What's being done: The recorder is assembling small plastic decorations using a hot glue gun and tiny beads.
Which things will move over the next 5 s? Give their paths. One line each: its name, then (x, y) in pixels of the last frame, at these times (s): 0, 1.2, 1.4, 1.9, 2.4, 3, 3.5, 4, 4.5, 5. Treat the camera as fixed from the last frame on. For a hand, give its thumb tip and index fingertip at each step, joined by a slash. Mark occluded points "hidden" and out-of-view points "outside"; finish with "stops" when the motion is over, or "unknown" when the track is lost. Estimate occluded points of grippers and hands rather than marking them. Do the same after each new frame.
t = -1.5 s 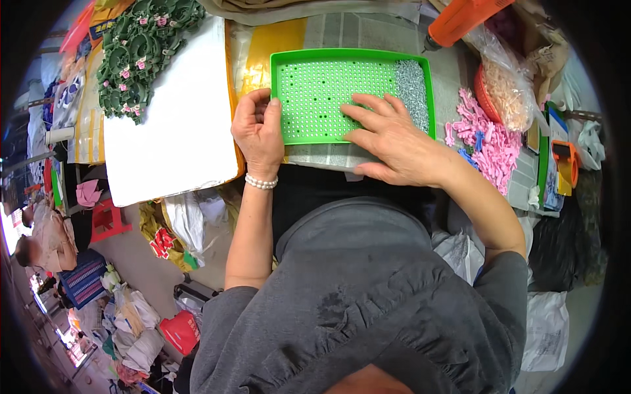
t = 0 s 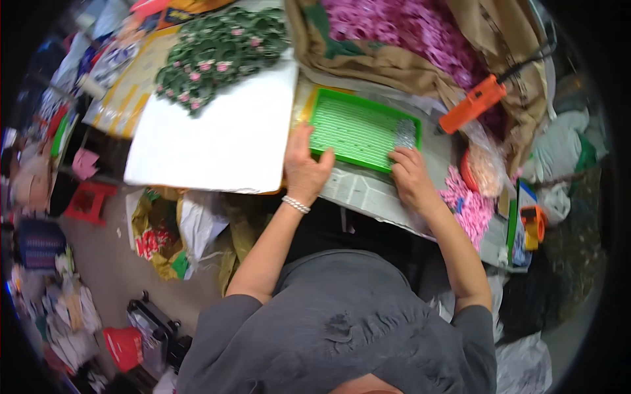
dark green plastic toy shell: hidden hidden hidden hidden hidden (201, 48) (311, 103) (373, 175) (364, 192) (359, 203)
left hand: (328, 149)/(311, 128) (332, 143)/(321, 131) (333, 143)/(320, 128) (303, 120)/(283, 91) (218, 63)/(193, 50) (213, 51)/(198, 44) (318, 120)/(302, 87) (376, 193)/(368, 148) (371, 209)/(365, 185) (365, 217)/(363, 194)
right hand: (397, 176)/(396, 171) (396, 203)/(408, 188) (395, 206)/(408, 189) (394, 208)/(405, 193) (396, 210)/(404, 196) (395, 211)/(403, 198) (417, 176)/(405, 172) (386, 163)/(388, 165) (379, 176)/(380, 176) (375, 186)/(374, 181)

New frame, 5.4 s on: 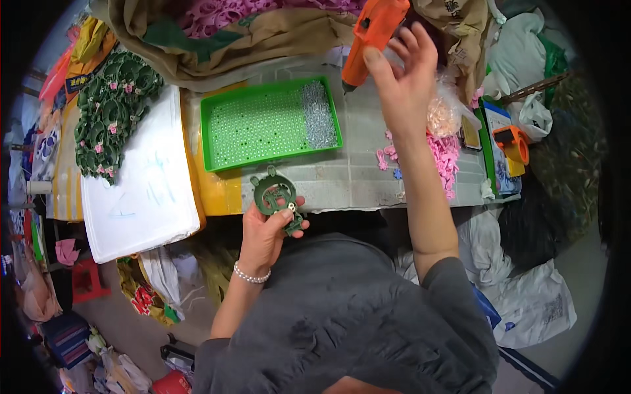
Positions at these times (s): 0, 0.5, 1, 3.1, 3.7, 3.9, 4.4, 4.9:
orange electric screwdriver: (373, 37) (359, 56) (337, 72) (353, 79) (345, 116) (342, 115) (352, 126) (350, 127)
dark green plastic toy shell: (278, 200) (277, 185) (270, 175) (274, 172) (275, 171) (280, 177) stops
left hand: (289, 210)/(285, 198) (291, 196)/(284, 182) (286, 186)/(283, 172) (295, 188)/(284, 168) (296, 188)/(282, 170) (302, 194)/(284, 174) stops
right hand: (367, 50)/(403, 28) (327, 55)/(343, 30) (296, 83)/(293, 81) (313, 80)/(309, 73) (305, 140)/(283, 120) (302, 141)/(283, 123) (319, 149)/(292, 127) (309, 154)/(291, 130)

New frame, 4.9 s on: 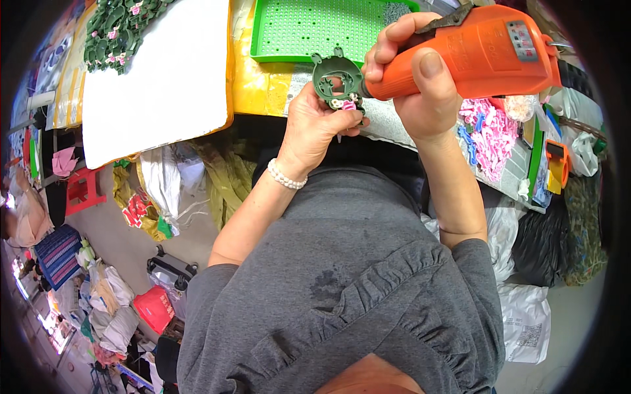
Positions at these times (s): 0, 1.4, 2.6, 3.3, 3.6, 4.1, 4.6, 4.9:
orange electric screwdriver: (463, 59) (443, 14) (462, 70) (448, 94) (459, 86) (476, 33) (469, 49) (466, 49)
dark green plastic toy shell: (339, 84) (347, 96) (356, 92) (352, 89) (346, 86) (194, 118) hidden hidden
left hand: (361, 112)/(347, 88) (356, 125)/(348, 88) (366, 115)/(358, 91) (370, 114)/(361, 92) (360, 108)/(351, 87) (227, 139)/(182, 113) (118, 186)/(104, 223) (122, 143)/(98, 156)
right hand: (430, 61)/(395, 31) (406, 9)/outside (508, 102)/(412, 25) (429, 102)/(385, 53) (477, 110)/(407, 42) (480, 29)/(438, 1) (451, 42)/(434, 17) (444, 39)/(437, 17)

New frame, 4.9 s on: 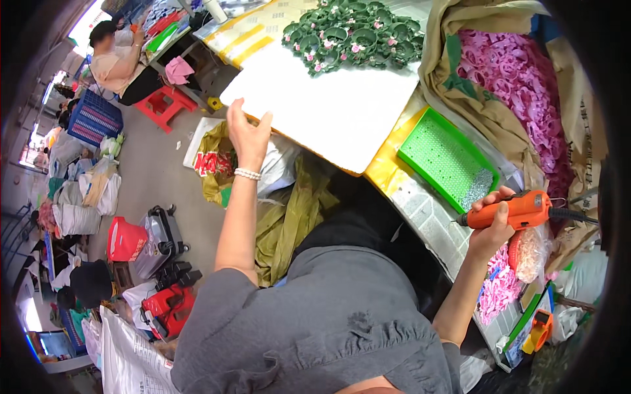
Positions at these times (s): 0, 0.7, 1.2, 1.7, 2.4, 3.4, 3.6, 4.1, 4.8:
orange electric screwdriver: (510, 212) (510, 213) (510, 211) (514, 205) (514, 182) (509, 184) (509, 184) (519, 213) (499, 213)
dark green plastic toy shell: hidden hidden hidden (329, 43) (414, 199) (425, 198) stops
left hand: (268, 114)/(243, 100) (333, 43)/(316, 35) (335, 44)/(320, 32) (345, 41)/(332, 33) (421, 209)/(425, 200) (427, 216)/(430, 199) stops
right hand: (501, 201)/(504, 188) (500, 203)/(502, 193) (501, 200)/(502, 190) (503, 194)/(506, 185) (502, 171)/(499, 164) (500, 174)/(494, 168) (501, 174)/(494, 168) (531, 221)/(507, 180) (491, 213)/(477, 183)

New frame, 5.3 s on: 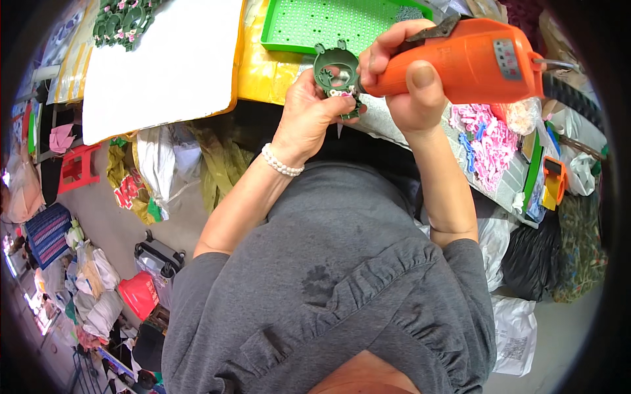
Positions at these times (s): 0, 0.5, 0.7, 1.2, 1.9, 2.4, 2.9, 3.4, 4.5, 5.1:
orange electric screwdriver: (456, 65) (461, 10) (455, 11) (455, 15) (472, 23) (473, 81) (452, 78) (486, 79) (477, 55) (471, 56)
dark green plastic toy shell: (337, 77) (342, 75) (344, 77) (345, 78) (350, 79) (352, 77) (352, 77) (354, 76) hidden hidden
left hand: (354, 97)/(348, 75) (356, 99)/(347, 74) (356, 100)/(349, 75) (357, 102)/(348, 76) (358, 102)/(355, 77) (362, 99)/(357, 78) (367, 101)/(358, 79) (360, 102)/(357, 80) (123, 107)/(104, 110) (154, 41)/(137, 43)
right hand: (425, 70)/(388, 38) outside outside (429, 0)/outside (452, 8)/outside (480, 94)/(409, 29) (430, 82)/(384, 37) (525, 112)/(466, 25) (471, 53)/(443, 24) (459, 51)/(441, 29)

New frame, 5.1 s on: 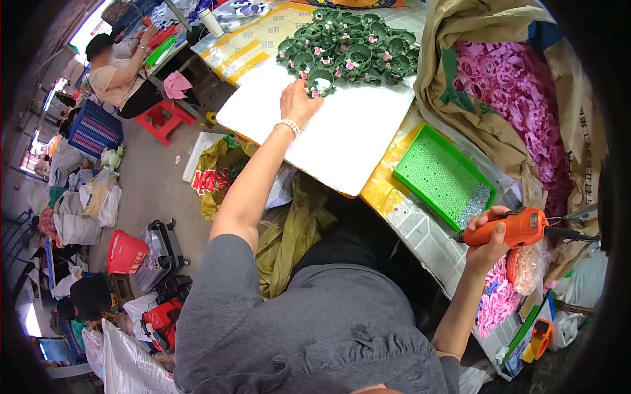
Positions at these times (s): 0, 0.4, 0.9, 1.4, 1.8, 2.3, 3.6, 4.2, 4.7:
orange electric screwdriver: (506, 229) (502, 225) (504, 227) (507, 227) (510, 227) (522, 200) (508, 201) (505, 236) (495, 233)
dark green plastic toy shell: (319, 84) (321, 95) (320, 97) (322, 98) (331, 97) (413, 199) (426, 217) stops
left hand: (320, 99)/(308, 88) (326, 117)/(309, 100) (324, 95)/(314, 100) (326, 107)/(313, 96) (333, 111)/(328, 90) (405, 210)/(412, 194) (423, 229)/(424, 214) stops

